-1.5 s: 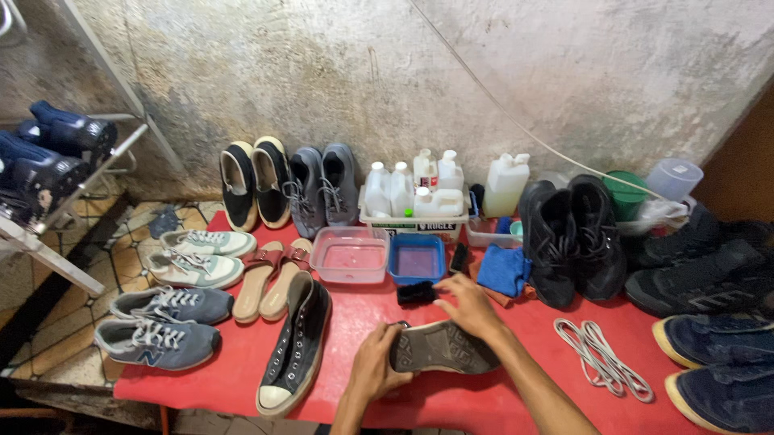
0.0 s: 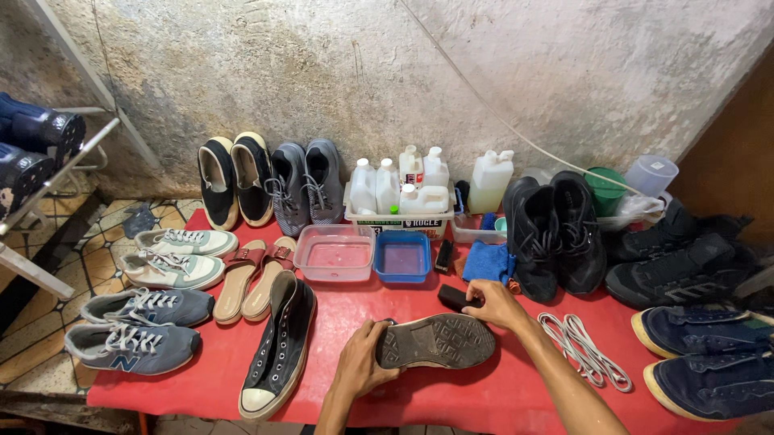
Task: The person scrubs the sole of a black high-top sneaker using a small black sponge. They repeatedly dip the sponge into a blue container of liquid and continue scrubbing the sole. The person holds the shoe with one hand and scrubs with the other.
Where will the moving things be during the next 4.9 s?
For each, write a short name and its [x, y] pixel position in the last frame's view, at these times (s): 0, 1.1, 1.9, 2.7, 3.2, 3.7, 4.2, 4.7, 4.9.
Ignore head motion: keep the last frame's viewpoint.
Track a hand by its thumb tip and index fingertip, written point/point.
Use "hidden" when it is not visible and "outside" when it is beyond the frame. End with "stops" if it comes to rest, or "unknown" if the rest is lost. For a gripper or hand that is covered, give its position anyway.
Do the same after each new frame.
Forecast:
black high-top sneaker: [434, 342] [427, 343] [426, 342] [429, 343] [434, 343] [432, 340] [423, 340] [413, 345] [391, 350]
small black scrubbing sponge: [457, 297] [401, 257] [402, 259] [409, 240] [426, 252] [475, 332] [471, 336] [474, 337] [460, 331]
left hand: [398, 373]/[393, 325] [400, 369]/[392, 329] [398, 369]/[392, 328] [399, 369]/[392, 327] [399, 372]/[391, 326] [400, 368]/[392, 316] [416, 369]/[411, 311] [426, 374]/[434, 311] [405, 381]/[407, 316]
right hand: [463, 309]/[470, 303] [405, 263]/[400, 247] [406, 265]/[401, 249] [407, 251]/[417, 239] [426, 257]/[434, 248] [479, 341]/[464, 318] [451, 344]/[457, 312] [457, 353]/[463, 322] [446, 349]/[450, 323]

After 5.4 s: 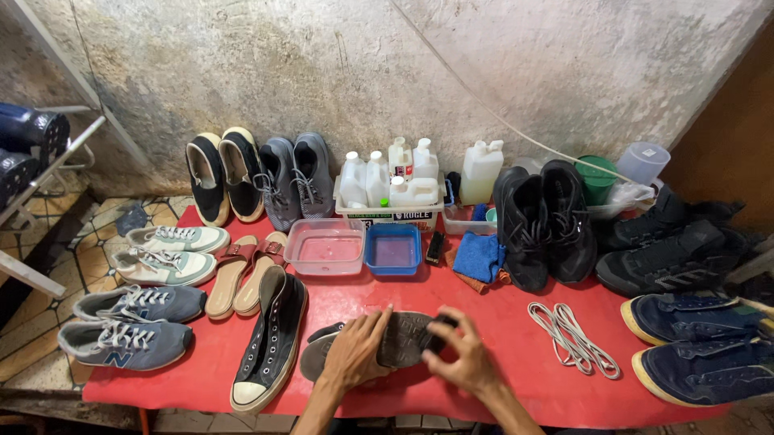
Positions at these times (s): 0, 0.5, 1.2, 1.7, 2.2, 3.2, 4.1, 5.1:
small black scrubbing sponge: [438, 335] [420, 357] [431, 354] [454, 334] [443, 359] [436, 359] [433, 345] [456, 340]
right hand: [427, 356]/[430, 328] [414, 380]/[414, 353] [422, 381]/[425, 351] [445, 350]/[451, 326] [432, 381]/[436, 352] [426, 377]/[429, 353] [419, 358]/[424, 334] [442, 354]/[447, 331]

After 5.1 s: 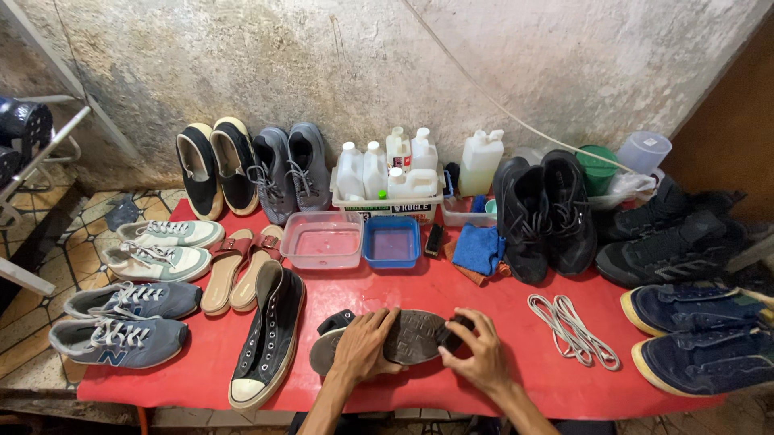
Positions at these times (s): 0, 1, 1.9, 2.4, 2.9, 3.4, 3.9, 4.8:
small black scrubbing sponge: [456, 334] [451, 347] [438, 324] [425, 341] [428, 324] [432, 335] [426, 340] [435, 327]
right hand: [443, 347]/[448, 325] [442, 363]/[445, 339] [426, 330]/[429, 310] [412, 354]/[414, 329] [414, 332]/[417, 311] [421, 346]/[421, 318] [414, 358]/[415, 329] [420, 335]/[424, 308]

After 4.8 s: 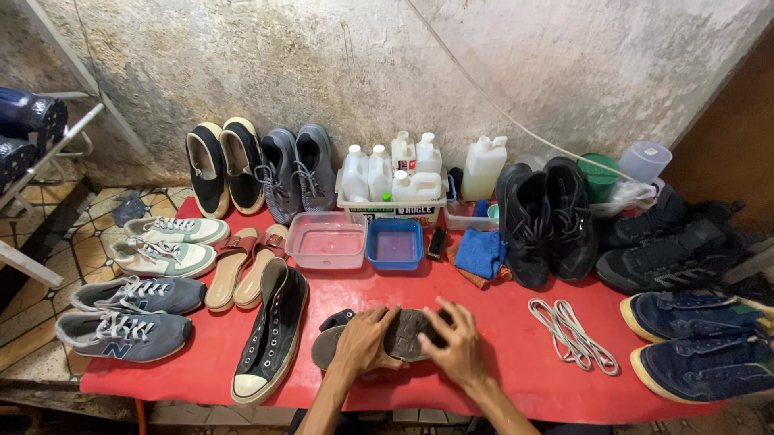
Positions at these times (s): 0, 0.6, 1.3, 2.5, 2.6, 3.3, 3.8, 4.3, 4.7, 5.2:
small black scrubbing sponge: [437, 327] [450, 333] [462, 332] [419, 345] [436, 326] [438, 315] [423, 349] [438, 333] [428, 352] [457, 332]
right hand: [421, 335]/[425, 308] [436, 340]/[439, 317] [447, 338]/[453, 315] [408, 365]/[408, 338] [422, 331]/[425, 306] [423, 321]/[428, 294] [414, 367]/[411, 340] [423, 340]/[427, 319] [414, 371]/[414, 347] [442, 339]/[445, 316]

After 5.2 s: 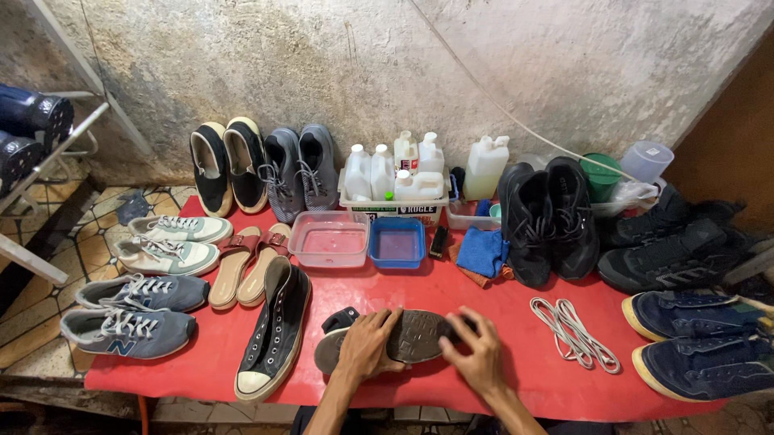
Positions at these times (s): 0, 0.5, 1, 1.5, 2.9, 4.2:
small black scrubbing sponge: [460, 331] [437, 358] [456, 334] [428, 356] [457, 330] [454, 327]
right hand: [444, 338]/[448, 315] [425, 374]/[428, 347] [444, 344]/[448, 321] [416, 378]/[417, 352] [442, 335]/[449, 313] [441, 331]/[446, 313]

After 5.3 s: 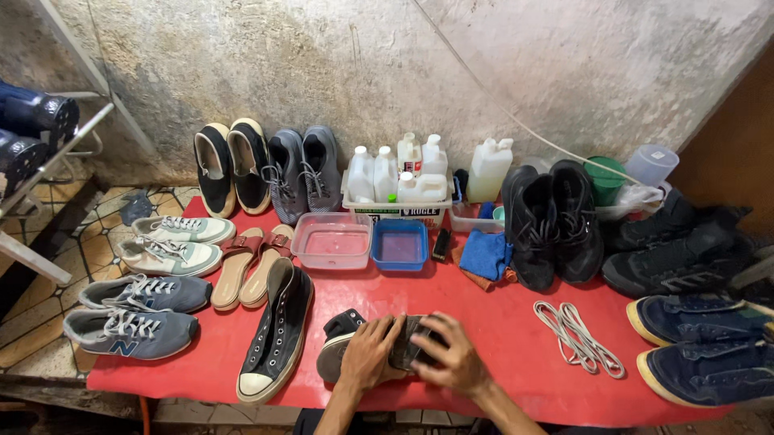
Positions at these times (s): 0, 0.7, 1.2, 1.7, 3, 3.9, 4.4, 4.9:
small black scrubbing sponge: [426, 344] [433, 329] [425, 346] [449, 329] [431, 363] [431, 355] [452, 341] [468, 321]
right hand: [414, 364]/[415, 338] [418, 338]/[423, 317] [412, 362]/[413, 340] [437, 334]/[441, 313] [421, 385]/[419, 359] [415, 369]/[421, 347] [442, 354]/[447, 332] [454, 333]/[462, 308]

